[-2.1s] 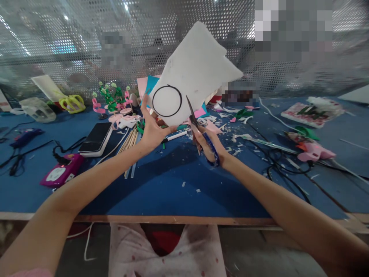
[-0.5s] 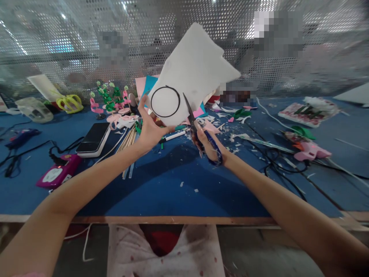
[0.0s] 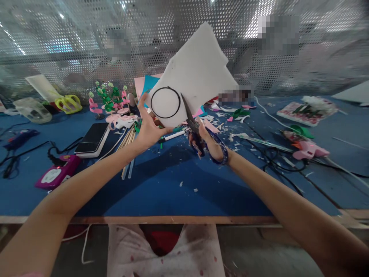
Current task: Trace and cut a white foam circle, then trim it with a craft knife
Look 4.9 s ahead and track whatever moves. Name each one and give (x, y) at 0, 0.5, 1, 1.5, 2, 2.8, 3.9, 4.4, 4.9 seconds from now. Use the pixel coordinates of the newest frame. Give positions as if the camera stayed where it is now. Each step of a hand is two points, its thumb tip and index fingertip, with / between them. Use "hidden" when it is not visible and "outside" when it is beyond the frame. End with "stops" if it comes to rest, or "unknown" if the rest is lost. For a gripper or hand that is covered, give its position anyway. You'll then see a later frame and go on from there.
white foam sheet: (193, 75) (195, 81) (197, 81) (197, 81) (196, 79) (196, 79) (196, 83) (194, 83) (186, 82)
left hand: (180, 129)/(146, 95) (183, 134)/(151, 99) (184, 137)/(150, 96) (185, 137)/(151, 97) (185, 137)/(151, 98) (185, 133)/(150, 98) (170, 126)/(144, 91) (166, 121)/(144, 86) (169, 121)/(140, 80)
right hand: (197, 123)/(190, 140) (198, 125)/(193, 142) (194, 130)/(198, 142) (193, 130)/(197, 142) (191, 129)/(195, 141) (191, 128)/(204, 142) (206, 121)/(193, 143) (207, 120)/(192, 146) (216, 123)/(194, 140)

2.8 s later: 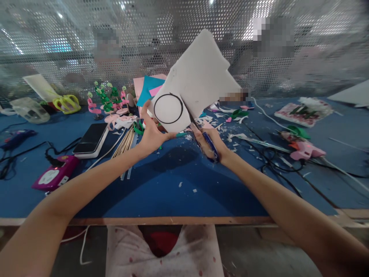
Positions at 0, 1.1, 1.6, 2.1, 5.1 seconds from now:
white foam sheet: (195, 80) (195, 84) (193, 84) (185, 83) (167, 57)
left hand: (184, 134)/(149, 98) (170, 126)/(143, 91) (165, 122)/(143, 87) (168, 121)/(140, 80) (155, 111)/(136, 88)
right hand: (190, 129)/(203, 143) (205, 121)/(192, 144) (206, 121)/(191, 146) (215, 124)/(193, 141) (208, 111)/(193, 144)

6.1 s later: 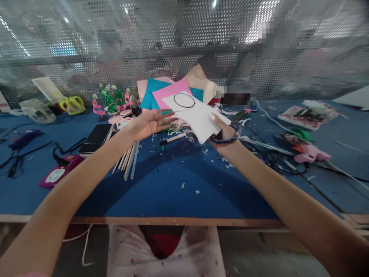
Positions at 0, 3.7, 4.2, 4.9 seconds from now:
white foam sheet: hidden (170, 96) (171, 102) (177, 113)
blue-handled scissors: hidden (206, 132) (209, 134) (214, 137)
left hand: (165, 115)/(170, 109) (160, 104)/(156, 93) (191, 115)/(180, 90) (194, 138)/(177, 110)

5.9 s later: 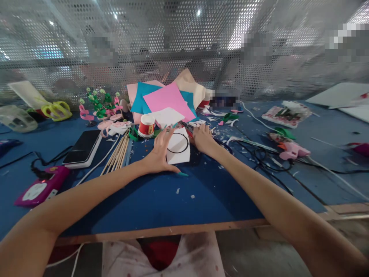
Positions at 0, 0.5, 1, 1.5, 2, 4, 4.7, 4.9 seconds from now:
white foam piece with black circle: (178, 145) (178, 144) (180, 145) (179, 144) (179, 145) (183, 143) (170, 128) (174, 129)
red and black craft knife: (190, 134) (190, 134) (190, 134) (190, 134) (196, 132) (197, 126) (200, 113) (197, 115)
red and white paper cup: (146, 126) (144, 129) (138, 139) stops
left hand: (183, 174)/(174, 128) (176, 158)/(165, 127) (174, 159)/(168, 131) (174, 159)/(168, 132) (176, 161)/(170, 134) (177, 157)/(179, 147) (166, 143)/(158, 133) (169, 146)/(158, 131)
right hand: (190, 136)/(194, 132) (194, 138)/(197, 131) (194, 137)/(197, 131) (198, 129)/(200, 127) (205, 131)/(205, 118) (193, 135)/(190, 131) (197, 126)/(200, 126) (190, 129)/(192, 126)

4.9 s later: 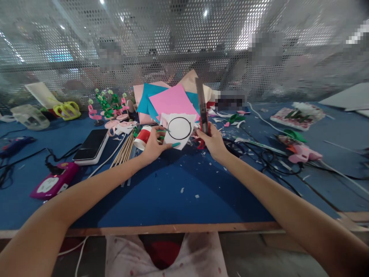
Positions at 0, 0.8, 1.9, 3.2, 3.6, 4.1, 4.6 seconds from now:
white foam piece with black circle: (179, 129) (182, 130) (181, 119) (182, 140) (182, 142) (183, 144) (170, 129)
red and black craft knife: (204, 115) (209, 117) (202, 125) (203, 126) (203, 124) (203, 124) (200, 121)
left hand: (173, 146)/(163, 131) (176, 147)/(169, 130) (176, 147)/(170, 123) (180, 153)/(165, 123) (180, 159)/(166, 121) (177, 157)/(173, 128) (175, 145)/(159, 124)
right hand: (195, 129)/(197, 127) (197, 126)/(201, 124) (192, 130)/(195, 129) (191, 138)/(197, 131) (190, 139)/(197, 131) (190, 137)/(197, 132) (194, 128)/(197, 130)

